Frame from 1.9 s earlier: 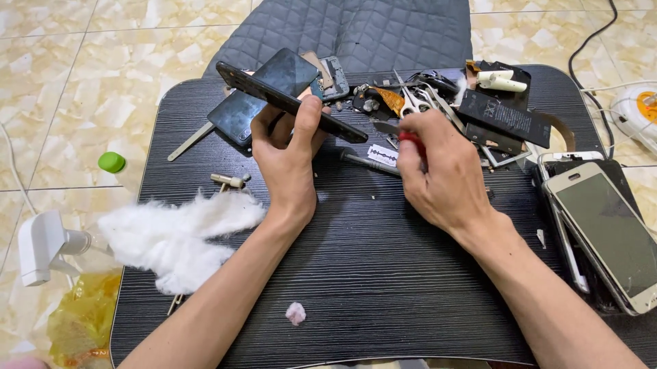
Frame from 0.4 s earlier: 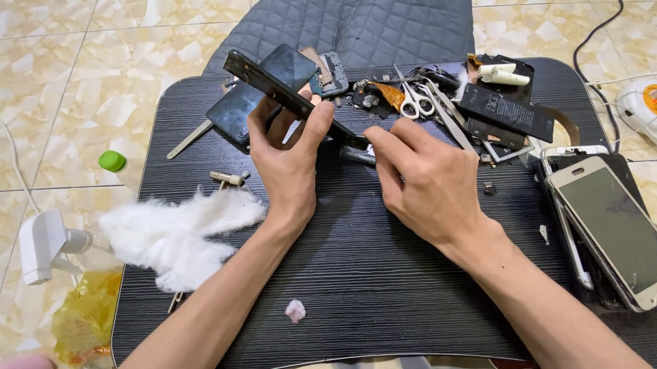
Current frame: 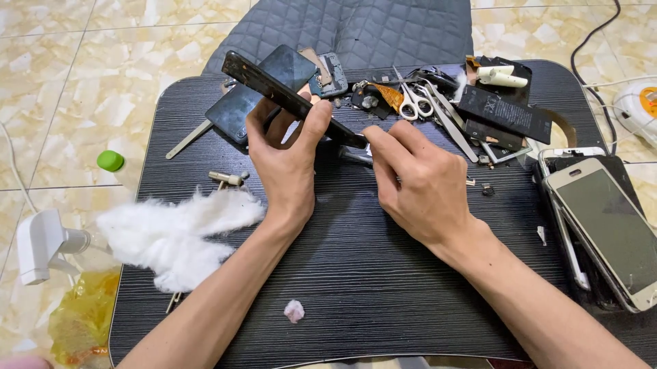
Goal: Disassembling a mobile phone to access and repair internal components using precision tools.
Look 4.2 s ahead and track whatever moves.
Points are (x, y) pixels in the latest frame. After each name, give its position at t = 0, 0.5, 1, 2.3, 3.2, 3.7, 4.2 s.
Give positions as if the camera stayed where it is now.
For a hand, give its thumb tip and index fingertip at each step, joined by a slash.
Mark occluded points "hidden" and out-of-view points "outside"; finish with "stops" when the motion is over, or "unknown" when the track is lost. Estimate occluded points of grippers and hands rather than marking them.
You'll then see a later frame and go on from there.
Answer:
left hand: (325, 113)/(287, 96) (320, 110)/(285, 98) (325, 114)/(289, 98) (333, 115)/(292, 99) (316, 109)/(289, 98) (310, 107)/(286, 99) (309, 109)/(286, 104)
right hand: (379, 147)/(366, 132) (369, 145)/(356, 125) (370, 143)/(356, 127) (369, 142)/(356, 121) (375, 142)/(360, 125) stops

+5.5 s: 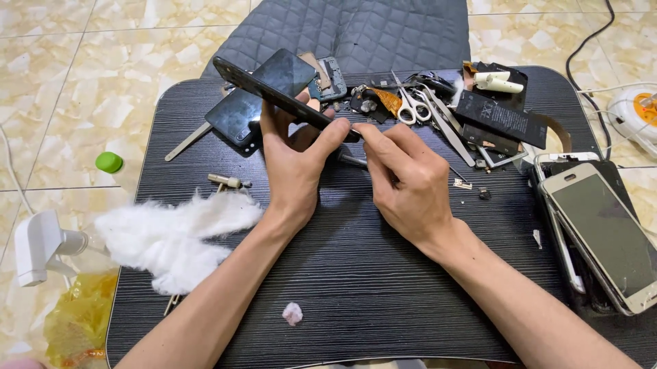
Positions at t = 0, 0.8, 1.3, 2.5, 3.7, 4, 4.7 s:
left hand: (341, 131)/(290, 89) (341, 129)/(303, 98) (340, 128)/(302, 99) (355, 141)/(284, 87) (345, 133)/(273, 95) (339, 128)/(281, 94) (348, 136)/(278, 91)
right hand: (369, 149)/(358, 123) (376, 153)/(359, 129) (374, 151)/(359, 127) (386, 153)/(371, 139) (372, 149)/(361, 127) (369, 145)/(356, 126) (383, 152)/(366, 137)

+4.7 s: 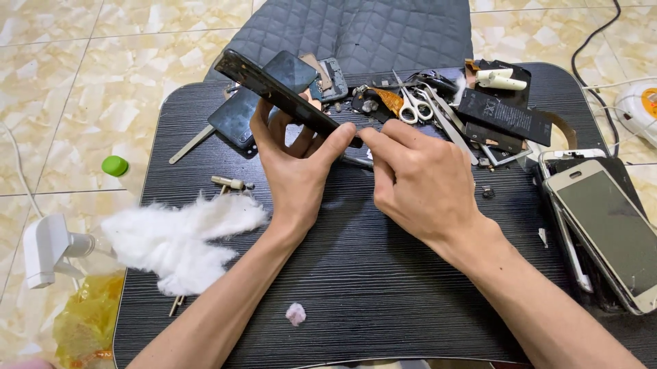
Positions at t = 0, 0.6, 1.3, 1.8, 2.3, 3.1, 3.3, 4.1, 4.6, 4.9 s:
black phone with exposed back: (287, 98) (285, 97) (282, 99) (281, 93) (286, 86) (276, 82) (268, 83) (293, 84) stops
red-handled knife: hidden hidden hidden (401, 148) (400, 152) (356, 188) (346, 196) (418, 116) (376, 165) (367, 144)
dark gray precision screwdriver: (363, 164) (363, 164) (363, 164) (363, 164) (370, 170) (356, 189) (349, 207) (401, 167) (433, 141) (433, 141)
left hand: (347, 136)/(276, 91) (350, 137)/(273, 89) (348, 134)/(270, 92) (340, 122)/(275, 87) (314, 109)/(307, 83) (315, 111)/(299, 80) (310, 110)/(283, 77) (326, 115)/(317, 82) stops
right hand: (382, 152)/(365, 137) (382, 157)/(365, 134) (373, 153)/(359, 132) (381, 134)/(368, 118) (369, 139)/(346, 118) (361, 171)/(352, 151) (330, 217)/(342, 190) (406, 119)/(413, 101) (374, 149)/(352, 120) (377, 148)/(352, 130)

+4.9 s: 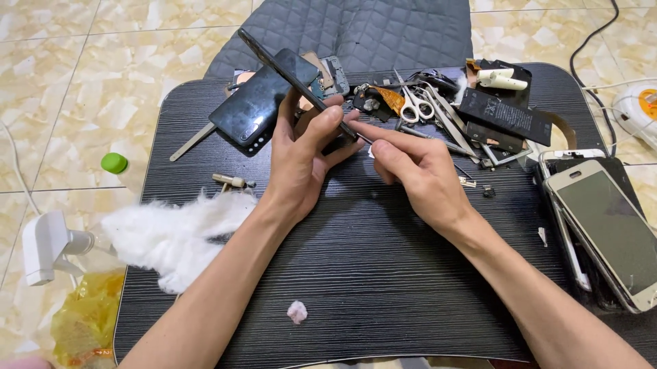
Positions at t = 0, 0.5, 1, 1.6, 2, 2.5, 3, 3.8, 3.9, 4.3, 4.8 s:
black phone with exposed back: (298, 84) (296, 83) (290, 82) (279, 89) (286, 83) (282, 88) (279, 90) (278, 92) (279, 92) (276, 91) (286, 89)
red-handled knife: (369, 142) (366, 146) (360, 147) (358, 141) stops
left hand: (331, 117)/(315, 82) (334, 122)/(306, 78) (334, 124)/(308, 85) (330, 121)/(303, 97) (331, 120)/(311, 92) (331, 119)/(309, 98) (329, 120)/(307, 99) (328, 119)/(307, 100) (327, 119)/(308, 101) (326, 118)/(311, 99) (333, 119)/(316, 97)
right hand: (379, 147)/(354, 129) (378, 151)/(351, 133) (369, 156)/(349, 136) (363, 153)/(348, 128) (368, 150)/(345, 129) (360, 154)/(351, 126) (361, 154)/(348, 126) (356, 154)/(349, 125) (355, 154)/(348, 126) (358, 154)/(343, 126) (367, 147)/(349, 132)

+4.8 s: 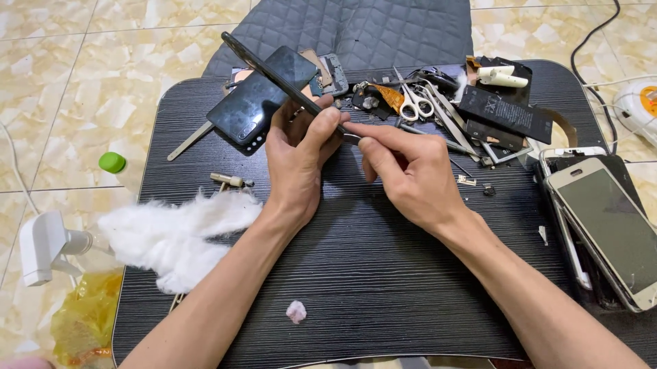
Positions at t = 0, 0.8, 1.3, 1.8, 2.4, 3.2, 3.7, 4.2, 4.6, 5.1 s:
black phone with exposed back: (284, 87) (288, 87) (290, 87) (293, 87) (302, 89) (292, 86) (292, 87) (281, 88) (286, 85) (277, 87)
left hand: (331, 117)/(315, 95) (335, 123)/(305, 95) (341, 127)/(302, 95) (348, 132)/(300, 93) (356, 139)/(301, 90) (352, 133)/(293, 92) (350, 133)/(294, 92) (345, 128)/(284, 97) (350, 130)/(287, 96) (337, 123)/(286, 97)
right hand: (366, 146)/(347, 130) (372, 153)/(357, 134) (374, 154)/(359, 138) (378, 155)/(365, 148) (377, 157)/(373, 154) (367, 151)/(367, 143) (369, 151)/(362, 146) (360, 144)/(355, 132) (364, 146)/(359, 148) (354, 143)/(348, 120)

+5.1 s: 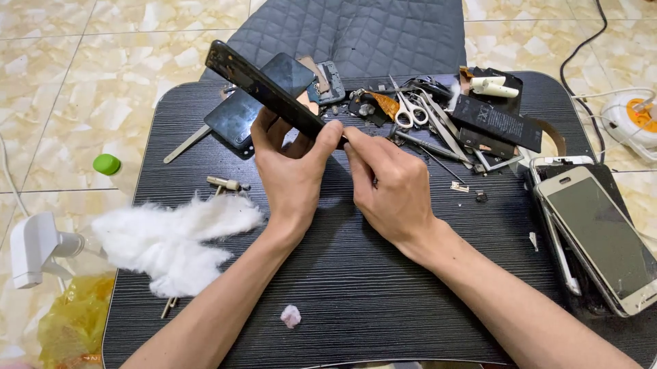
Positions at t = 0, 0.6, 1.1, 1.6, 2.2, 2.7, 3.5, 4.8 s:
black phone with exposed back: (275, 94) (277, 100) (278, 100) (281, 98) (293, 87) (314, 105) (323, 106) (323, 110)
red-handled knife: hidden (355, 143) (338, 142) (343, 142) (377, 131) (403, 123) (393, 138) (402, 145)
left hand: (334, 131)/(284, 104) (293, 105)/(306, 103) (293, 105)/(309, 105) (306, 113)/(307, 106) (305, 116)/(314, 106) (324, 131)/(318, 117) (327, 118)/(340, 111) (331, 116)/(337, 119)
right hand: (351, 150)/(345, 128) (355, 140)/(345, 133) (343, 145)/(334, 142) (352, 143)/(340, 144) (377, 135)/(365, 120) (405, 126)/(393, 124) (363, 134)/(367, 134) (396, 133)/(390, 149)

